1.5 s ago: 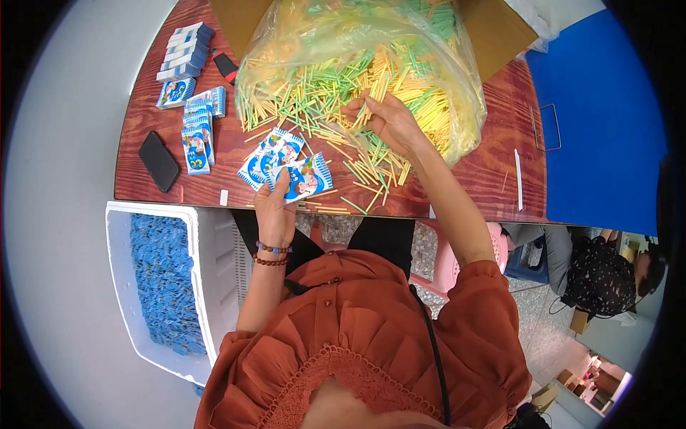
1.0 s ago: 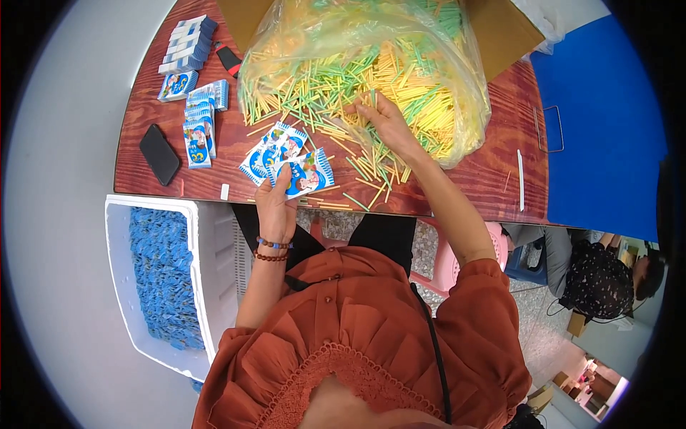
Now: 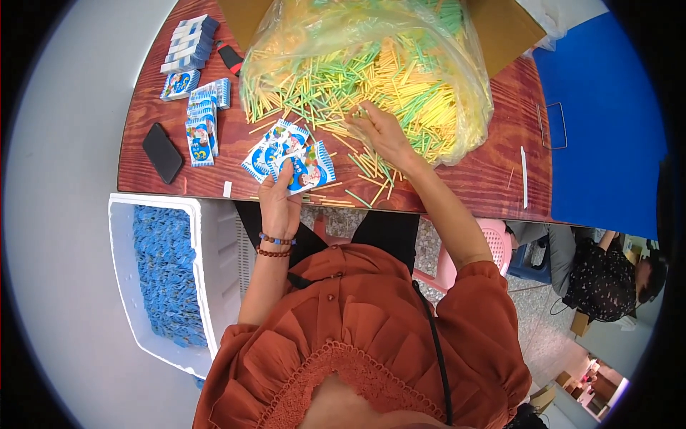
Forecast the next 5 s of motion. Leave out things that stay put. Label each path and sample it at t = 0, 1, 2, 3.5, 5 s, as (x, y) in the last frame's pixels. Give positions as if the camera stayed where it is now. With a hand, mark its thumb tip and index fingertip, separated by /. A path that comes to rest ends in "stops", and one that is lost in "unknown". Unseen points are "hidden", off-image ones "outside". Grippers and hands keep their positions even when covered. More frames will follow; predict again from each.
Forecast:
blue and white snack packet: (307, 169) (311, 155) (316, 134) (303, 119) (205, 145)
left hand: (286, 164)/(290, 157) (289, 148)/(297, 144) (300, 135)/(313, 126) (283, 123)/(296, 110) (219, 154)/(191, 146)
right hand: (357, 118)/(353, 116) (352, 117)/(344, 110) (361, 102)/(348, 77) (364, 83)/(345, 68) (277, 118)/(291, 111)

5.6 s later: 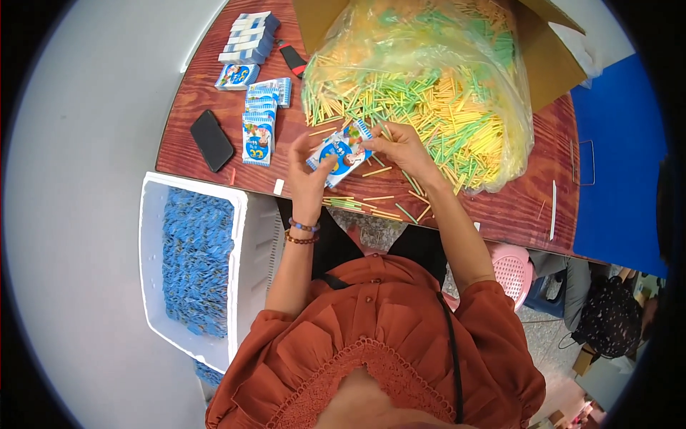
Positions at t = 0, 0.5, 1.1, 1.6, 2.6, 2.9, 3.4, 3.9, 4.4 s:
blue and white snack packet: (341, 151) (353, 159) (352, 161) (334, 161) (344, 163) (339, 162) (348, 164) stops
bunch of yellow and green sticks: hidden hidden hidden hidden hidden hidden (416, 97) (429, 104) (399, 123)
left hand: (327, 153)/(311, 137) (346, 152)/(347, 147) (337, 151)/(345, 151) (321, 156)/(331, 153) (328, 157)/(334, 155) (322, 157)/(330, 155) (327, 157)/(336, 152) stops
right hand: (365, 143)/(367, 147) (374, 152)/(370, 151) (425, 138)/(433, 138) (408, 126)/(401, 117) (411, 108)/(408, 98) (411, 121)/(403, 114) (414, 102)/(410, 91) (425, 93)/(412, 97) (397, 133)/(395, 128)

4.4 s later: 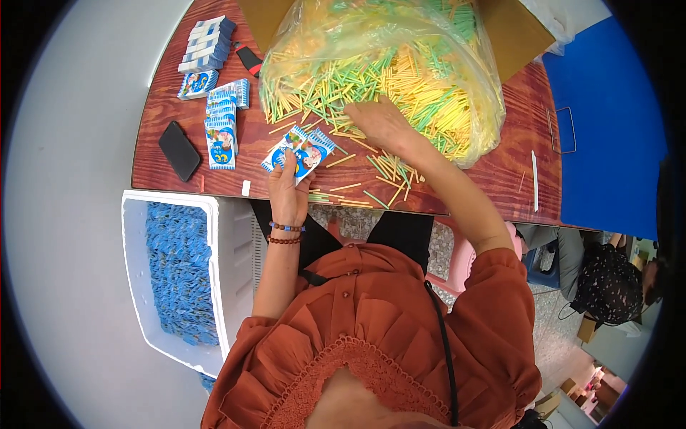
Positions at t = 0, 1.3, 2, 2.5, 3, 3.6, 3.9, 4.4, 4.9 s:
blue and white snack packet: (310, 154) (324, 150) (326, 130) (312, 121) (281, 117) (225, 149) (219, 155) stops
blue and white snack packet: (281, 151) (281, 151) (281, 151) (281, 151) (281, 151) (281, 151) (273, 162) (289, 139) (287, 140)
left hand: (288, 153)/(298, 150) (302, 144)/(316, 138) (306, 128)/(322, 115) (291, 125)/(306, 109) (264, 121)/(278, 103) (241, 167)/(221, 158) (236, 167)/(209, 162) (263, 149)/(244, 137) (285, 136)/(268, 126)
right hand: (358, 120)/(355, 115) (348, 123)/(329, 108) (355, 101)/(331, 70) (338, 110)/(345, 74) (305, 105)/(302, 102) (227, 127)/(233, 122) (301, 145)/(309, 129) (312, 123)/(317, 124) (311, 124)/(312, 132)

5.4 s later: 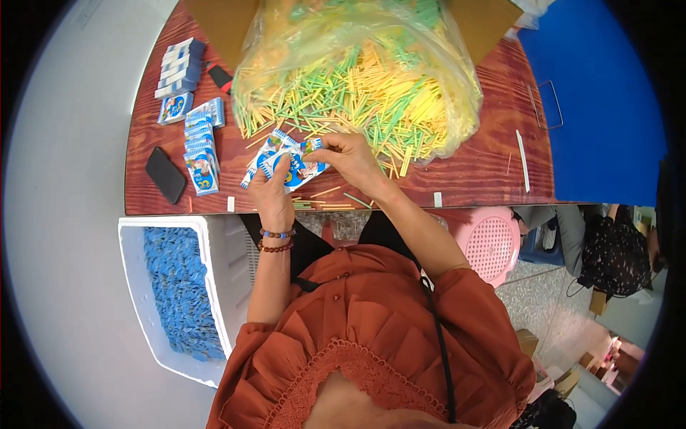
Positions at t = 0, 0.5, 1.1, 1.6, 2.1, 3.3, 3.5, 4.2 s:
blue and white snack packet: (297, 164) (318, 165) (322, 163) (337, 168) (336, 165) (321, 140) (322, 143) (315, 132)
bunch of yellow sticks: hidden hidden hidden hidden (413, 99) (383, 97) (374, 107) (345, 104)
left hand: (284, 158)/(281, 150) (297, 164)/(295, 158) (294, 160)/(303, 159) (299, 162)/(309, 162) (300, 162)/(310, 165) (299, 141)/(313, 147) (297, 143)/(311, 145) (294, 135)/(303, 134)
right hand: (310, 157)/(321, 162) (324, 157)/(341, 162) (345, 146)/(345, 149) (356, 181)/(349, 172) (426, 108)/(415, 98) (373, 96)/(354, 97) (371, 104)/(356, 98) (345, 104)/(329, 88)

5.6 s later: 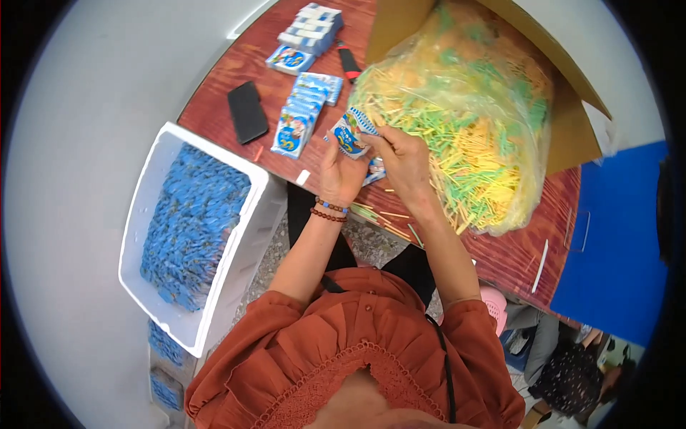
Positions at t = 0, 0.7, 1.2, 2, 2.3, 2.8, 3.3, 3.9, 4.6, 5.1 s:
blue and white snack packet: (352, 133) (284, 139) stops
blue and white snack packet: (375, 169) (375, 169) (367, 167) (370, 156) (335, 144) (380, 162) (394, 171) (416, 182) (411, 184) (407, 184)
left hand: (328, 132)/(349, 119) (294, 155)/(278, 142) (300, 153)/(287, 139) (356, 149)/(359, 150) (319, 137)/(325, 137) (362, 151)/(366, 149) (371, 155)/(375, 155) (385, 162)/(392, 167) (383, 168)/(389, 171) (380, 168)/(386, 171)
right hand: (371, 140)/(370, 135) (361, 132)/(367, 125) (376, 154)/(384, 144) (376, 154)/(375, 153) (371, 158)/(376, 152) (390, 161)/(390, 162) (427, 171)/(425, 164) (425, 195)/(422, 187) (492, 187)/(492, 184) (502, 185)/(497, 174)

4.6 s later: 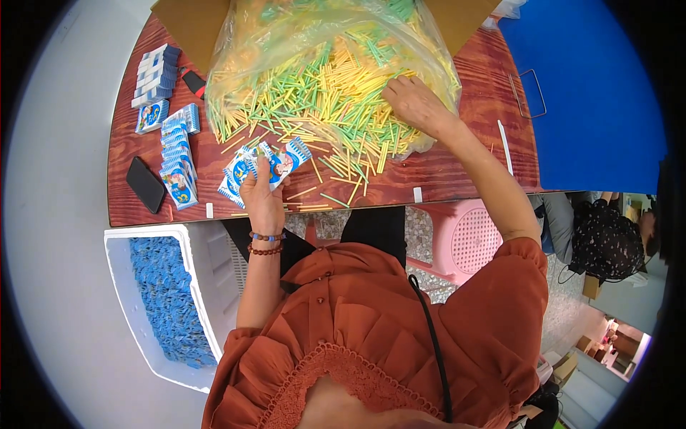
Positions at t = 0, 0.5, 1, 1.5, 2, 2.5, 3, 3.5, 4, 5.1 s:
blue and white snack packet: (286, 161) (285, 162) (284, 160) (304, 134) (298, 139) (294, 126) (310, 112) (306, 112) (295, 97) (237, 123)
bunch of yellow sticks: hidden (395, 86) (400, 76) (366, 83) (331, 101) (318, 99) hidden hidden hidden hidden
left hand: (260, 160)/(269, 158) (259, 161)/(268, 160) (259, 158)/(269, 159) (277, 134)/(293, 140) (271, 137)/(289, 133) (270, 125)/(285, 117) (286, 112)/(300, 105) (284, 111)/(297, 105) (278, 105)/(290, 92) (241, 135)/(240, 128)
right hand: (396, 102)/(393, 99) (406, 93)/(394, 85) (405, 89)/(396, 81) (357, 83)/(330, 80) (318, 109)/(296, 94) (313, 106)/(299, 78) (320, 87)/(309, 64) (314, 91)/(302, 73) (307, 79)/(310, 48) (252, 116)/(246, 116)

